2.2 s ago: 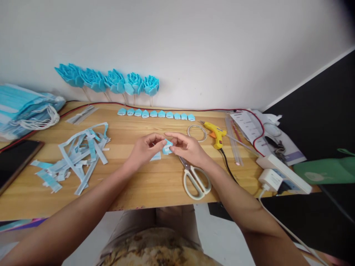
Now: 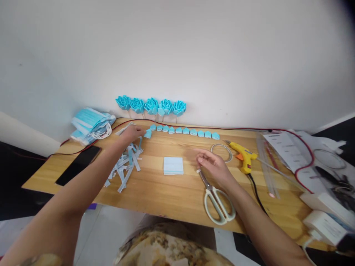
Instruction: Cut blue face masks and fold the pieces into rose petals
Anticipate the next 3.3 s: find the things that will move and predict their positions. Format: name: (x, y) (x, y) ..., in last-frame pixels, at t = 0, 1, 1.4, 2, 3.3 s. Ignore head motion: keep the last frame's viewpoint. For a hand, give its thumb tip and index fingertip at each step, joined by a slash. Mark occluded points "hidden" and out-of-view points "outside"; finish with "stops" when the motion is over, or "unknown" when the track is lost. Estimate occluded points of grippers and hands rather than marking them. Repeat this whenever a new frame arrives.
yellow hot glue gun: (244, 156) (244, 156) (244, 156) (244, 156) (240, 144)
right hand: (197, 159)/(193, 150) (200, 157)/(195, 150) (215, 149)/(209, 153) (215, 192)/(207, 184) (234, 152)/(229, 143)

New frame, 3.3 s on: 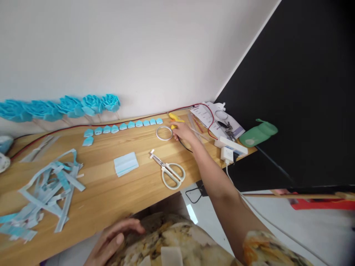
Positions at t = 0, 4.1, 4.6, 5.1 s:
yellow hot glue gun: (176, 120) (194, 134) stops
small pale pink stub: hidden (191, 151) (188, 152) (204, 148)
right hand: (174, 128)/(170, 123) (192, 152)/(190, 149) (188, 153)/(187, 151) (205, 150)/(202, 148)

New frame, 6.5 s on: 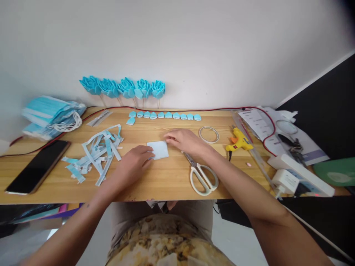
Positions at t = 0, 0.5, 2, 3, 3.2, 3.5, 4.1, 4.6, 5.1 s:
blue and white cut mask piece: (159, 150) (158, 150) (164, 144) (164, 137) (164, 137) (165, 137) (165, 137) stops
left hand: (152, 158)/(154, 157) (150, 164)/(154, 158) (162, 129)/(165, 121) (167, 137)/(166, 131) (168, 137)/(167, 131) (168, 138)/(168, 133) (170, 140)/(170, 133) (172, 141)/(169, 132) (169, 140)/(168, 131)
right hand: (167, 140)/(164, 141) (161, 143)/(160, 140) (176, 138)/(173, 138) (175, 142)/(172, 142) (175, 140)/(172, 141) (174, 142)/(170, 137) (174, 141)/(174, 141) (175, 140)/(173, 131) (174, 141)/(174, 125)

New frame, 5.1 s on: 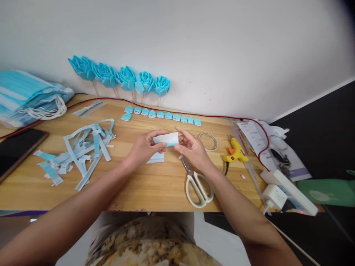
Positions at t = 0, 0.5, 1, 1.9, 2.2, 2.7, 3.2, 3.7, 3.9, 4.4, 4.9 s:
left hand: (168, 144)/(167, 134) (168, 141)/(167, 128) (168, 141)/(165, 149) (168, 141)/(162, 151) (171, 144)/(166, 150) (170, 143)/(165, 152) (169, 142)/(165, 150) (170, 142)/(164, 149) (170, 144)/(166, 151) (170, 145)/(166, 153) (172, 148)/(166, 155)
right hand: (174, 147)/(175, 128) (173, 147)/(171, 144) (173, 146)/(173, 148) (172, 148)/(176, 149) (174, 146)/(177, 149) (173, 147)/(176, 151) (177, 144)/(175, 144) (178, 148)/(170, 143) (174, 150)/(170, 152) (175, 145)/(174, 145) (176, 144)/(176, 144)

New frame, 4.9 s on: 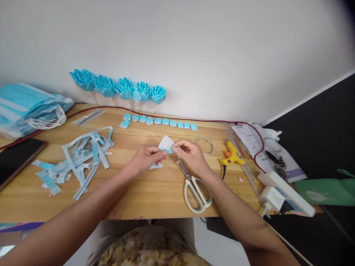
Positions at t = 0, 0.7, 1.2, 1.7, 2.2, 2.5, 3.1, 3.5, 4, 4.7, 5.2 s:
blue and white cut mask piece: (166, 144) (172, 145) (171, 154) (169, 159) (168, 159) (167, 158) (167, 154) (171, 153) (174, 149) (169, 147) (169, 146)
left hand: (169, 153)/(164, 161) (168, 147)/(166, 153) (169, 154)/(164, 162) (172, 154)/(166, 162) (172, 151)/(166, 163) (168, 152)/(166, 160) (167, 150)/(162, 160) (168, 151)/(163, 161) (169, 152)/(167, 157) (166, 148)/(163, 157) (167, 150)/(163, 157)
right hand: (173, 149)/(173, 149) (170, 155)/(169, 135) (172, 152)/(169, 147) (175, 153)/(170, 154) (176, 153)/(170, 155) (176, 153)/(170, 155) (173, 149)/(173, 154) (169, 155)/(174, 158) (173, 150)/(178, 155) (176, 147)/(176, 148) (172, 151)/(174, 153)

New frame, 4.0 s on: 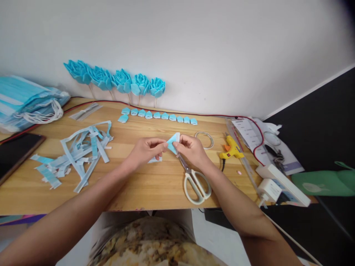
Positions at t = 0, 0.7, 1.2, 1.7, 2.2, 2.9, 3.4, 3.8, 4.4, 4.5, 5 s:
blue and white cut mask piece: (174, 143) (169, 140) (169, 140) (169, 140) (171, 145) (172, 146) (171, 146) (170, 146) (169, 146) (169, 145) (166, 140)
left hand: (168, 146)/(167, 150) (166, 142)/(163, 150) (167, 144)/(163, 151) (166, 143)/(162, 152) (166, 147)/(164, 153) (166, 145)/(165, 153) (166, 143)/(163, 152) (166, 142)/(163, 151) (168, 143)/(164, 151) (168, 142)/(163, 149) (165, 137)/(162, 145)
right hand: (173, 143)/(178, 149) (176, 141)/(176, 141) (172, 145)/(174, 146) (173, 143)/(172, 137) (173, 141)/(174, 148) (172, 144)/(176, 151) (172, 145)/(170, 148) (172, 145)/(172, 150) (172, 144)/(175, 152) (174, 141)/(175, 152) (170, 148)/(171, 145)

